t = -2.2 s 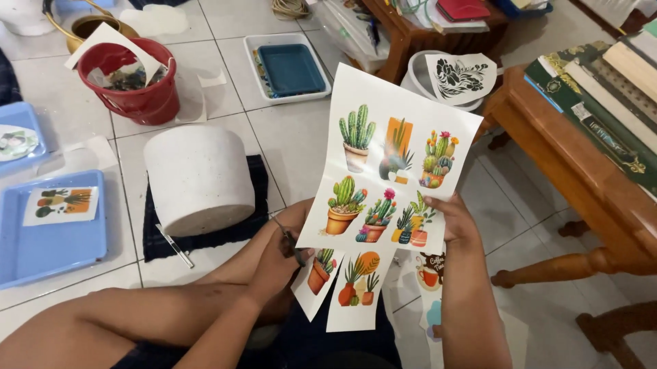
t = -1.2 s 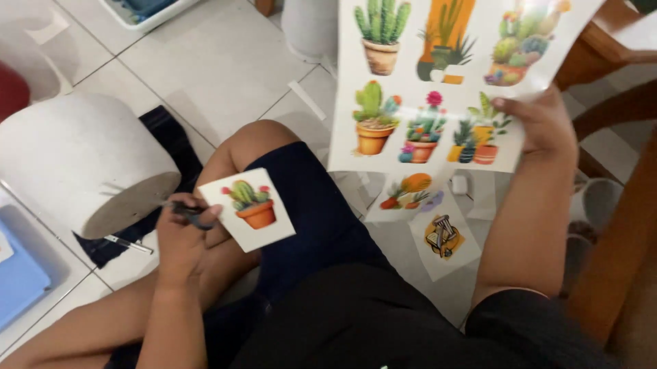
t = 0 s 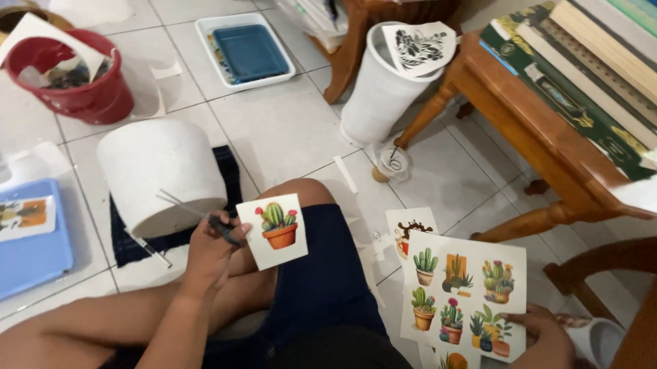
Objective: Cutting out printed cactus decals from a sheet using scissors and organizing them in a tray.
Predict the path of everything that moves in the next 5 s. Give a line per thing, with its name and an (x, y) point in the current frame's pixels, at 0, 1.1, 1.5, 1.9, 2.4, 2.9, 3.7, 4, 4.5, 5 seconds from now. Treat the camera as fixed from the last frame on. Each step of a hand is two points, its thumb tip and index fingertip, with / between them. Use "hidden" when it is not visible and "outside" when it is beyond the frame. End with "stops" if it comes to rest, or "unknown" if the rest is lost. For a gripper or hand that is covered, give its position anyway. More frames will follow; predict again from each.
black and blue scissors: (211, 221) (231, 228) (243, 225) (244, 223) (237, 224) (241, 229) (248, 227) (241, 233) (242, 238) (238, 237)
sheet of cactus decals: (464, 297) (276, 332) stops
red-flowered potted cactus decal: (275, 230) (295, 149) (284, 169) (287, 172) (293, 176) (289, 176) (297, 175) (300, 179) (297, 183) (292, 196)
white paper offcut strip: hidden hidden hidden hidden hidden hidden (260, 220) (270, 228) (265, 230) (264, 248)
left hand: (246, 225)/(226, 225) (254, 254)/(248, 233) (263, 254)/(256, 234) (266, 249)/(258, 242) (262, 236)/(248, 241) (264, 236)/(249, 239) (251, 245)/(248, 237) (259, 250)/(243, 249) (260, 249)/(248, 241) (256, 250)/(248, 227)
right hand: (501, 313)/(506, 311) (299, 167)/(299, 167) (278, 185)/(282, 185) (277, 193)/(281, 189) (270, 200)/(282, 190) (267, 200)/(279, 193) (293, 211)/(300, 204) (305, 212)/(313, 208) (306, 215)/(312, 212) (304, 224)/(309, 217)

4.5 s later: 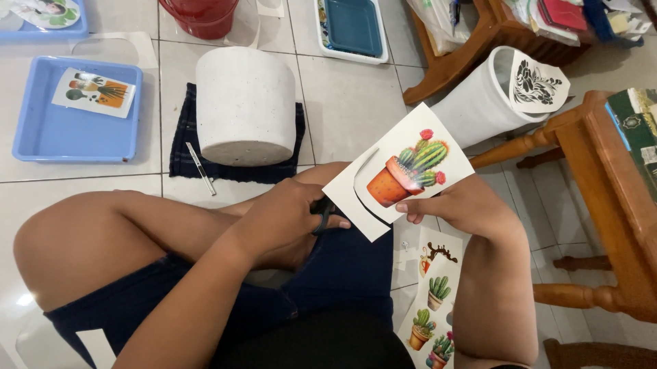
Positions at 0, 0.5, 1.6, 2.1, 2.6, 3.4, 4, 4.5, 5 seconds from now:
black and blue scissors: (327, 205) (322, 202) (328, 199) (331, 202) (322, 193) (306, 174) outside outside outside
red-flowered potted cactus decal: (403, 174) (393, 185) (379, 195) (383, 205) (394, 207) (369, 173) (15, 140) (88, 118) (88, 118)
white paper offcut strip: (347, 205) (339, 222) (332, 242) (334, 249) (315, 253) (284, 261) (260, 244) (261, 246) (254, 267)
left hand: (345, 222)/(329, 210) (338, 222)/(331, 196) (340, 219)/(327, 207) (349, 222)/(327, 216) (349, 214)/(342, 200) (331, 186)/(327, 178) outside (45, 166)/(47, 188) (70, 180)/(42, 191)
right hand: (401, 208)/(405, 207) (396, 216)/(400, 211) (389, 230)/(390, 218) (400, 235)/(394, 219) (411, 235)/(406, 221) (402, 146)/(388, 156) (271, 266)/(264, 238) (269, 259)/(270, 247) (264, 252)/(250, 250)

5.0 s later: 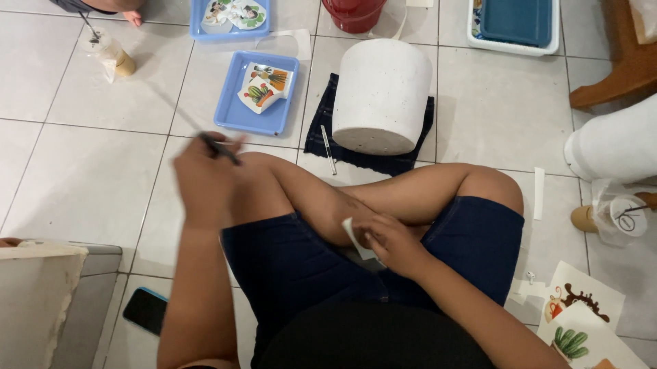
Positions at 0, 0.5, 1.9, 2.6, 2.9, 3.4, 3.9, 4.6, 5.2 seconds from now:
black and blue scissors: (203, 137) (398, 182) (507, 120) (505, 118) (503, 117) (502, 116) (502, 118) (503, 124) (502, 124)
red-flowered potted cactus decal: (261, 96) (261, 96) (258, 81) (246, 88) (257, 90) (260, 90) (257, 84) (267, 87) (270, 83)
left hand: (243, 138)/(227, 143) (399, 210)/(395, 183) (254, 97)/(254, 98) (253, 113)/(250, 118) (252, 105)/(250, 111) (269, 111)/(252, 97) (272, 109)/(247, 95) (272, 113)/(248, 101) (275, 119)/(251, 98)
right hand: (366, 229)/(354, 224) (390, 203)/(386, 169) (500, 120)/(489, 125) (498, 120)/(485, 125) (496, 119)/(484, 123) (495, 118)/(483, 123) (497, 121)/(483, 125) (495, 128)/(480, 128) (495, 127)/(480, 128)

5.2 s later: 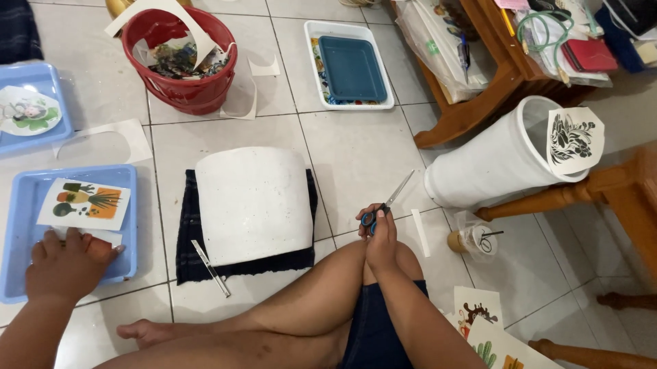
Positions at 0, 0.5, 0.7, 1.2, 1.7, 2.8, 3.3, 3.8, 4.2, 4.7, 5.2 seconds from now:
red-flowered potted cactus decal: (94, 245) (94, 249) (98, 243) (94, 245) (104, 242) (73, 252) stops
left hand: (121, 251)/(72, 230) (113, 259)/(99, 247) (109, 261)/(84, 242) (110, 270)/(55, 258) (100, 246)/(59, 248) (109, 194)/(67, 185) (94, 216)/(78, 197) (94, 222)/(76, 198) (97, 219)/(83, 196) (122, 222)/(105, 197) (122, 222)/(108, 197)

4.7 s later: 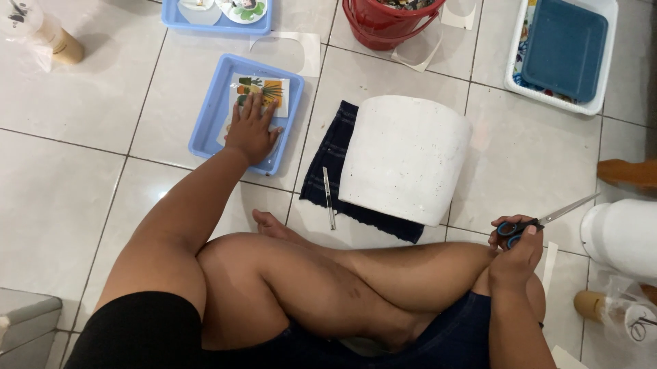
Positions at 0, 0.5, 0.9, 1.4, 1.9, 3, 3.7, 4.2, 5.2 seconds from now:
orange and green plant decal: (261, 95) (260, 98) (260, 99) (259, 97) (259, 96) (275, 105) (275, 105) (275, 105) (263, 95)
left hand: (281, 126)/(276, 99) (281, 126)/(278, 99) (281, 126)/(283, 102) (282, 126)/(281, 100) (281, 126)/(278, 101) (236, 127)/(232, 130) (380, 141)/(391, 116) (395, 184)/(404, 124) (277, 122)/(266, 92)
right hand: (531, 227)/(511, 224) (530, 227)/(511, 224) (529, 226)/(510, 223) (529, 225)/(508, 223) (531, 226)/(510, 224) (537, 233)/(511, 229) (550, 233)/(519, 233) (546, 231)/(516, 234) (538, 219)/(509, 223)

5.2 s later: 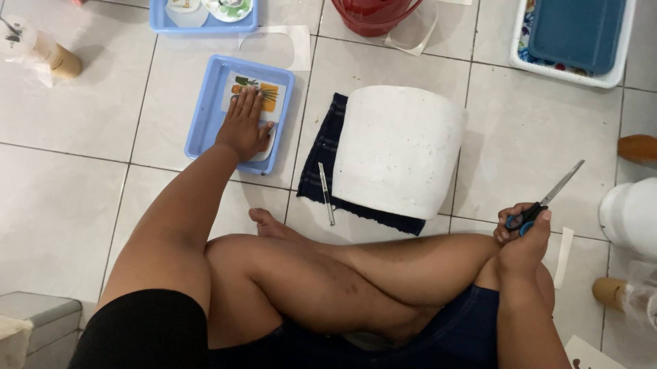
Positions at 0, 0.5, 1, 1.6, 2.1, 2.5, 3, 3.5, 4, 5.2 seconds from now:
black and blue scissors: (540, 206) (545, 213) (547, 217) (546, 217) (548, 218) (549, 220) (554, 220) (558, 220) (557, 219) (560, 225)
left hand: (272, 122)/(260, 92) (381, 121)/(391, 109) (433, 219)/(454, 190) (445, 249)/(449, 202) (452, 165)/(455, 122) (451, 162)/(457, 129) (462, 141)/(461, 117) (503, 111)/(505, 99) (339, 94)/(328, 96) (299, 131)/(325, 130)
right hand: (546, 210)/(515, 215) (554, 219)/(518, 217) (555, 225)/(521, 221) (552, 223)/(519, 222) (553, 224)/(521, 223) (554, 225)/(521, 224) (559, 225)/(527, 225) (561, 226)/(530, 223) (566, 225)/(531, 220) (568, 229)/(532, 229)

